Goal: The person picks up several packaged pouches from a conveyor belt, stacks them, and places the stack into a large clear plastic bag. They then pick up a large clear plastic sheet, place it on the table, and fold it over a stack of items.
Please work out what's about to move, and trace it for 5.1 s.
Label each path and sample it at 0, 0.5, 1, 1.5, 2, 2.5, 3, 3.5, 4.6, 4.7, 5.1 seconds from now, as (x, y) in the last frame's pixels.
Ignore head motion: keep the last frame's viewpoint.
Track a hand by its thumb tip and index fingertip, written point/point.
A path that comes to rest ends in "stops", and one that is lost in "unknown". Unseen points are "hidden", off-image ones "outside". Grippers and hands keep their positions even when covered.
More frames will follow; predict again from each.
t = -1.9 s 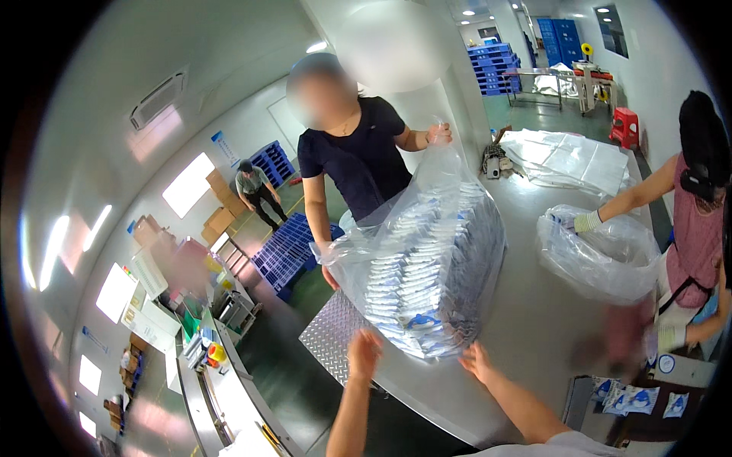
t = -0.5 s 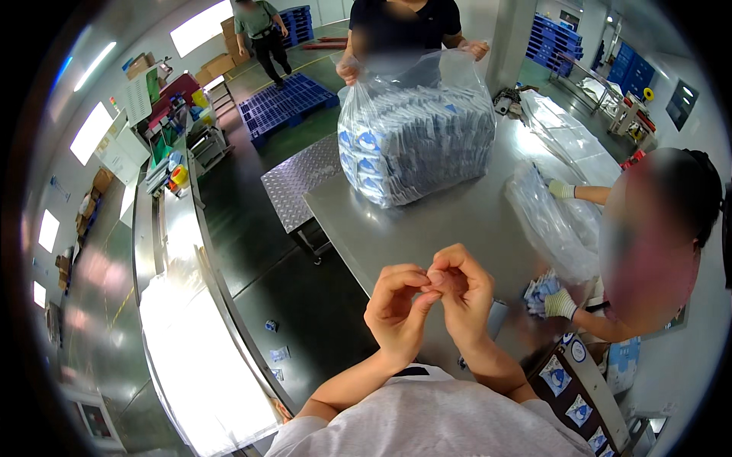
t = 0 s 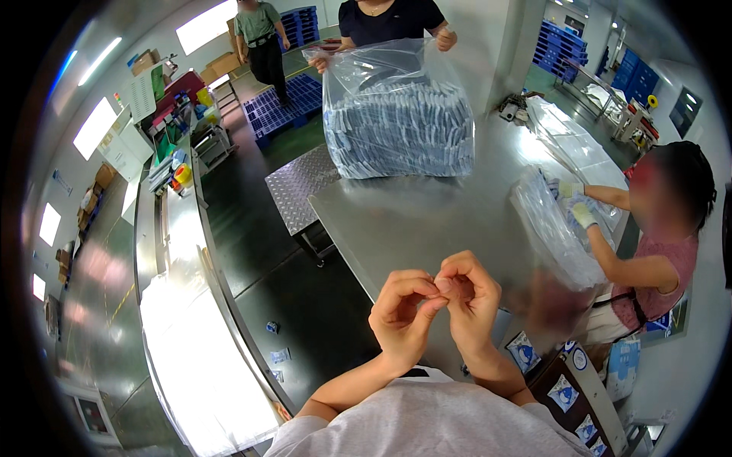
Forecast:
left hand: (447, 297)/(432, 289) (439, 291)/(432, 286) (352, 252)/(356, 254) (386, 255)/(396, 261) (404, 262)/(414, 264) (387, 257)/(398, 269) (441, 303)/(430, 286) (440, 301)/(431, 290) (446, 304)/(436, 291) stops
right hand: (434, 279)/(439, 277) (432, 278)/(437, 277) (453, 286)/(463, 283) (449, 273)/(448, 283) (455, 269)/(450, 281) (455, 262)/(450, 279) (440, 277)/(446, 279) (437, 281)/(449, 284) (438, 283)/(452, 285) stops

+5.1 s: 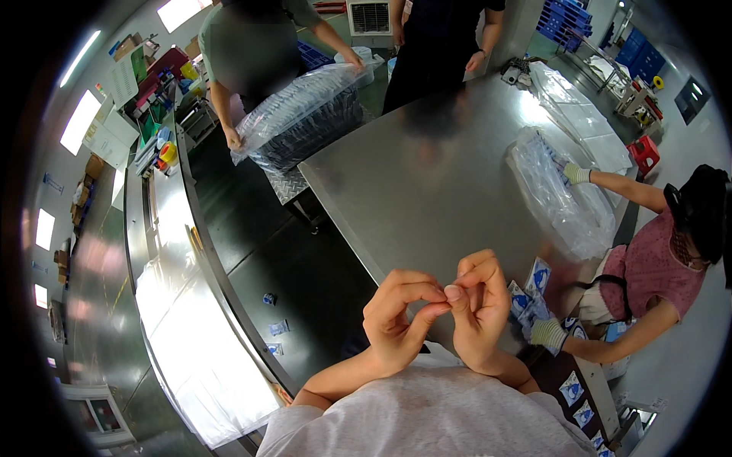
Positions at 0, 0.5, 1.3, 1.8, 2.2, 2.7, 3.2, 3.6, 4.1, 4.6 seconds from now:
large empty clear plastic bag: (197, 348) (197, 348) (197, 348) (197, 348) (197, 348) (197, 348) (197, 348) (194, 341) (213, 323) (302, 216)
left hand: (450, 306)/(439, 294) (447, 304)/(435, 299) (385, 263)/(390, 270) (438, 288)/(427, 282) (368, 259)/(379, 264) (304, 362)/(311, 363) (274, 389)/(268, 389) (263, 384)/(256, 393) (263, 281)/(269, 293) (355, 220)/(359, 203)
right hand: (440, 286)/(458, 286) (436, 292)/(453, 292) (454, 281)/(454, 286) (440, 286)/(440, 290) (441, 296)/(443, 299) (394, 347)/(408, 347) (424, 285)/(427, 293) (348, 295)/(352, 305) (311, 346)/(306, 313) (422, 160)/(432, 152)

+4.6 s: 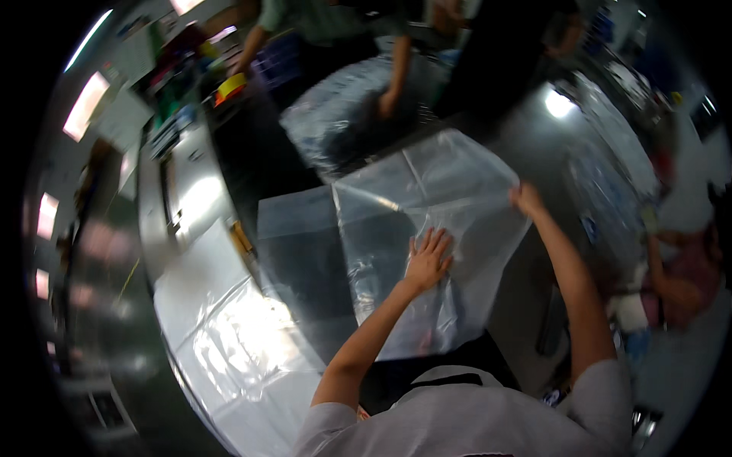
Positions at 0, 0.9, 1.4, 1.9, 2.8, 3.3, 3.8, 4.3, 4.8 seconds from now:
large empty clear plastic bag: (395, 246) (479, 196) (476, 192) (480, 189) (482, 186) (483, 190) (488, 189) (485, 192) (490, 196)
left hand: (456, 255)/(458, 237) (474, 269)/(482, 245) (475, 264)/(480, 241) (461, 303)/(473, 280) (461, 284)/(472, 269) (462, 277)/(471, 267) (438, 247)/(440, 244) (433, 261)/(429, 257) (449, 255)/(443, 250)
right hand: (515, 197)/(524, 189) (478, 301)/(489, 280) (499, 295)/(505, 271) (481, 312)/(482, 294) (473, 292)/(478, 281) (476, 291)/(481, 279) (482, 288)/(486, 284) (487, 286)/(490, 286) (510, 272)/(511, 269)

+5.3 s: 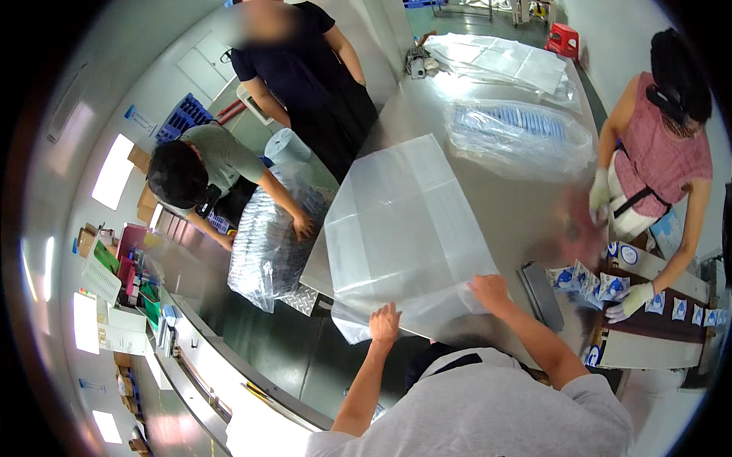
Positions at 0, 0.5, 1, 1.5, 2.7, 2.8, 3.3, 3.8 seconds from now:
large empty clear plastic bag: (406, 238) (412, 237) (415, 253) (428, 255) (423, 261) (423, 262) (429, 266) (433, 275)
left hand: (399, 311)/(389, 307) (331, 315)/(332, 314) (360, 312)/(349, 317) (375, 329)/(361, 328) (355, 311)/(351, 313) (344, 326)/(334, 324) (344, 316)/(346, 313) (328, 333)/(326, 339)
right hand: (472, 284)/(481, 284) (494, 279)/(506, 279) (526, 268)/(528, 266) (539, 250)/(540, 251) (531, 250)/(536, 244) (550, 237)/(558, 237) (559, 243)/(562, 237) (572, 239)/(573, 235)

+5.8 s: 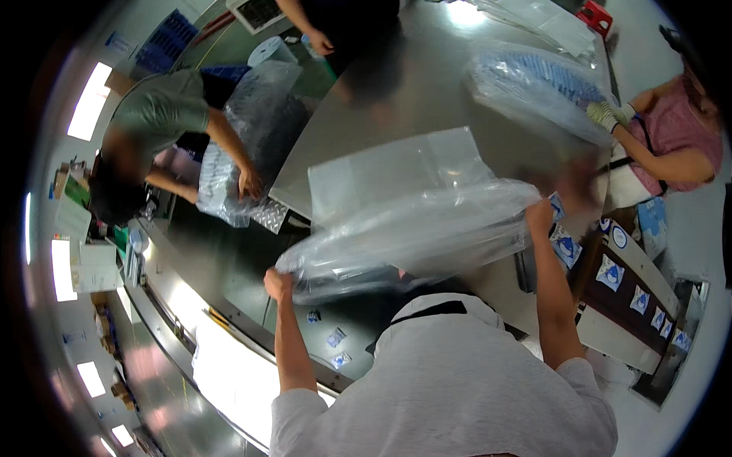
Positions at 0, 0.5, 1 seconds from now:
left hand: (289, 270)/(278, 267) (306, 266)/(299, 260) (293, 272)/(291, 274)
right hand: (524, 202)/(530, 201) (505, 209)/(509, 203) (511, 207)/(517, 205)

